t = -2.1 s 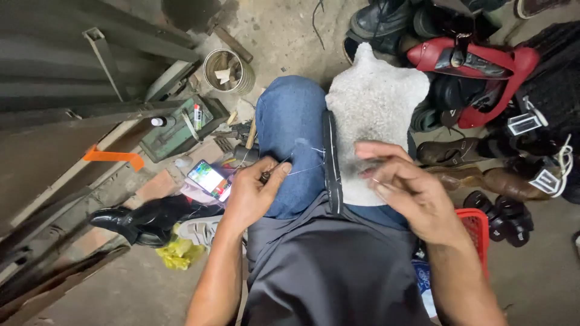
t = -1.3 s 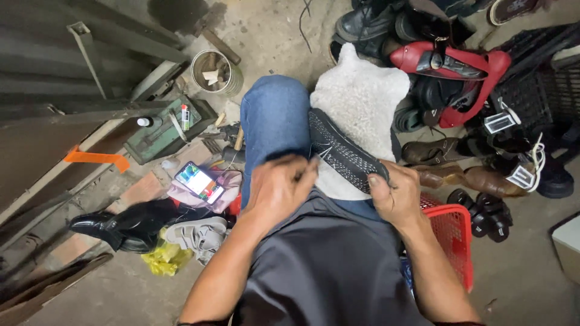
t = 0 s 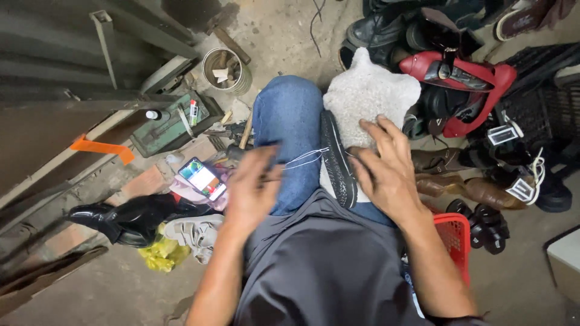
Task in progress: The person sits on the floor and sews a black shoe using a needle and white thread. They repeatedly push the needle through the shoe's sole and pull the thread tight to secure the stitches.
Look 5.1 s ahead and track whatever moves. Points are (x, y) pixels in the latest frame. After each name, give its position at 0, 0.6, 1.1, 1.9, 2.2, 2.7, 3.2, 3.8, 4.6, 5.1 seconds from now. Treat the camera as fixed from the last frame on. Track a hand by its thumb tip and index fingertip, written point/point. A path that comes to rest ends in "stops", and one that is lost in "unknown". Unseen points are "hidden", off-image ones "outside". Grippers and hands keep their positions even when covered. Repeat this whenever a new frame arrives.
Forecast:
black stitched shoe sole: (338, 158) (338, 158) (356, 152) (379, 145) (378, 146) (378, 146) (360, 146) (341, 147) stops
sewing needle with handle: (266, 177) (185, 168) (330, 178) (354, 147) (360, 151) (356, 152) hidden hidden (255, 165) (290, 160)
white thread: (305, 158) (269, 150) (280, 150) (310, 150) (311, 149) (310, 148) (326, 146) (346, 144) (300, 152) (320, 140)
left hand: (280, 165)/(279, 150) (193, 165)/(191, 155) (331, 169)/(342, 160) (345, 169)/(359, 148) (350, 168)/(365, 159) (342, 167)/(362, 159) (321, 155)/(343, 150) (324, 146)/(323, 152) (282, 171)/(250, 173) (310, 156)/(313, 147)
right hand: (352, 155)/(351, 150) (364, 193)/(353, 140) (369, 201)/(359, 153) (393, 166)/(392, 165) (393, 166)/(390, 165) (388, 168)/(389, 164) (349, 165)/(364, 157) (358, 166)/(352, 164) (360, 159)/(352, 156) (347, 213)/(352, 153)

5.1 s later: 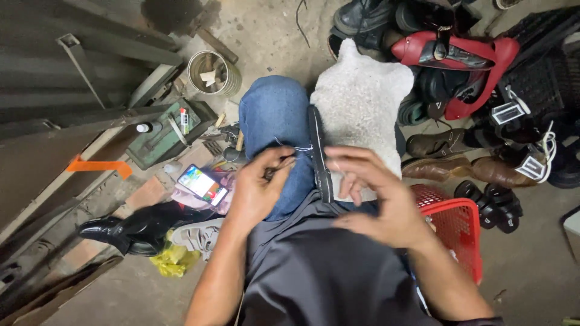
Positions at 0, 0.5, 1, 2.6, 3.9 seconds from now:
black stitched shoe sole: (319, 154) (344, 148) (346, 144) (342, 146) (321, 152)
sewing needle with handle: (273, 171) (287, 168) (304, 163) hidden (278, 172)
white thread: (300, 149) (321, 148) (330, 147) (219, 154) (296, 152)
left hand: (294, 165)/(296, 156) (301, 160)/(302, 143) (329, 156)/(333, 155) (6, 250)/(38, 244) (294, 166)/(300, 160)
right hand: (331, 225)/(331, 161) (361, 183)/(385, 189) (367, 180)/(375, 180) (360, 185)/(362, 170) (336, 149)/(336, 146)

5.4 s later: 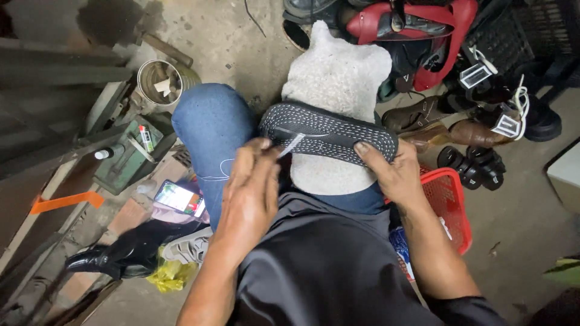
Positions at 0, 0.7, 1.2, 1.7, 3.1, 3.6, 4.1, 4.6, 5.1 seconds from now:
black stitched shoe sole: (328, 134) (327, 137) (309, 146) (279, 160) (279, 160) (279, 160) (295, 154) (295, 150) (297, 149)
sewing needle with handle: hidden (315, 150) (292, 151) hidden (205, 191) (229, 188) (266, 208) (258, 191) (69, 289)
white thread: (276, 152) (250, 154) (269, 143) (292, 146) (247, 170) (261, 165) (255, 167) (255, 157) (216, 171)
left hand: (274, 166)/(286, 150) (303, 173)/(319, 158) (272, 174)/(299, 161) (249, 170)/(271, 163) (236, 192)/(204, 197) (255, 174)/(251, 176) (285, 193)/(282, 208) (275, 190)/(282, 190) (7, 284)/(24, 295)
right hand: (359, 149)/(362, 162) (357, 152)/(358, 160) (318, 167)/(329, 160) (345, 132)/(356, 126) (312, 166)/(306, 164) (283, 226)/(283, 160) (306, 201)/(313, 171) (306, 201)/(317, 175) (310, 196)/(317, 166)

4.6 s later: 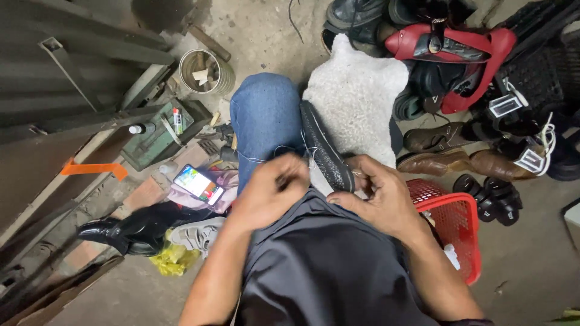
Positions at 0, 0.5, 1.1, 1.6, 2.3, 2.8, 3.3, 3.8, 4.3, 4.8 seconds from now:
black stitched shoe sole: (324, 149) (326, 149) (316, 153) (330, 151) (356, 138) (356, 138) (349, 143) (318, 152) stops
sewing needle with handle: (284, 183) (85, 256) (247, 183) (306, 188) (327, 168) (345, 151) (331, 152) (301, 157) (297, 159) (292, 160)
white thread: (285, 150) (236, 165) (282, 151) (272, 155) (277, 148) (278, 151) (283, 148) (320, 152) (340, 145) (325, 151)
left hand: (300, 185)/(307, 185) (31, 242)/(44, 254) (269, 175)/(260, 141) (308, 177)/(318, 159) (326, 172)/(335, 152) (335, 171)/(350, 158) (308, 174)/(331, 162) (285, 162)/(301, 161) (300, 157)/(300, 166) (307, 156)/(299, 167)
right hand: (329, 199)/(342, 176) (333, 195)/(343, 168) (433, 151)/(431, 173) (347, 204)/(347, 159) (381, 161)/(387, 175) (378, 163)/(385, 178) (356, 168)/(362, 168) (388, 141)/(400, 143) (392, 133)/(400, 131) (342, 183)/(340, 182)

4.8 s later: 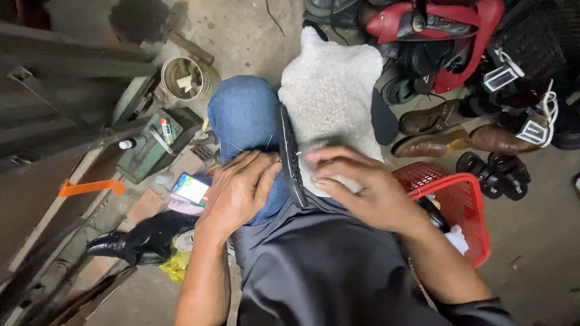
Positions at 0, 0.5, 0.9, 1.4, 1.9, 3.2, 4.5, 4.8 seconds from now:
black stitched shoe sole: (290, 157) (290, 157) (290, 157) (290, 157) (301, 151) (295, 156) (321, 137) (332, 132)
sewing needle with handle: (269, 165) (266, 167) (245, 182) (269, 182) (276, 173) (251, 189) (317, 178) (318, 168)
white thread: (299, 153) (296, 159) (257, 162) (252, 155) (261, 153) (274, 160) (249, 163) (261, 153)
left hand: (280, 160)/(275, 172) (276, 173)/(263, 171) (266, 182)/(247, 184) (292, 170)/(293, 174) (289, 160)/(285, 160) (270, 182)/(277, 173) (313, 163)/(318, 160) (301, 161)/(313, 144)
right hand: (320, 184)/(318, 183) (316, 169)/(308, 133) (326, 187)/(316, 186) (302, 204)/(307, 143) (319, 201)/(336, 180) (375, 166)/(383, 196) (336, 173)/(347, 163) (358, 155)/(362, 155)

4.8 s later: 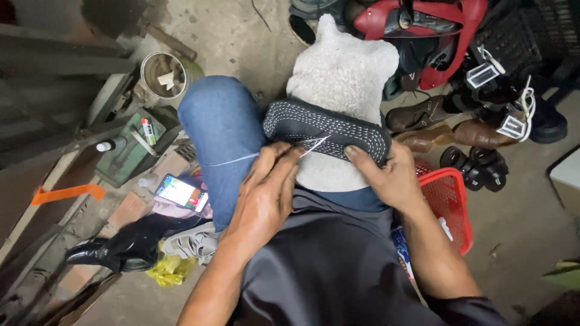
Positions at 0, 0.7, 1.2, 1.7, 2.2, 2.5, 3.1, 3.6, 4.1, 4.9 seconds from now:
black stitched shoe sole: (327, 134) (324, 133) (305, 145) (286, 154) (286, 154) (286, 154) (286, 154) (286, 154) (286, 154) (301, 146)
sewing needle with handle: (313, 172) (315, 148) (295, 150) (264, 157) (265, 158) (267, 158) (270, 160) (209, 184) (228, 186) (264, 179)
white thread: (254, 157) (265, 151) (283, 145) (299, 142) (292, 154) (296, 156) (301, 160) (254, 161) (258, 154) (273, 158)
left hand: (295, 165)/(308, 148) (303, 170)/(321, 154) (280, 169)/(301, 160) (258, 174)/(276, 162) (262, 172)/(277, 162) (262, 171)/(277, 162) (263, 168)/(275, 163) (239, 184)/(210, 191) (254, 174)/(249, 182) (278, 163)/(266, 185)
right hand: (353, 157)/(357, 157) (350, 155)/(352, 156) (309, 169)/(323, 160) (309, 151)/(310, 135) (307, 165)/(305, 163) (338, 184)/(324, 187) (317, 169)/(301, 137) (308, 172)/(302, 134) (322, 201)/(322, 191) (315, 189)/(329, 174)

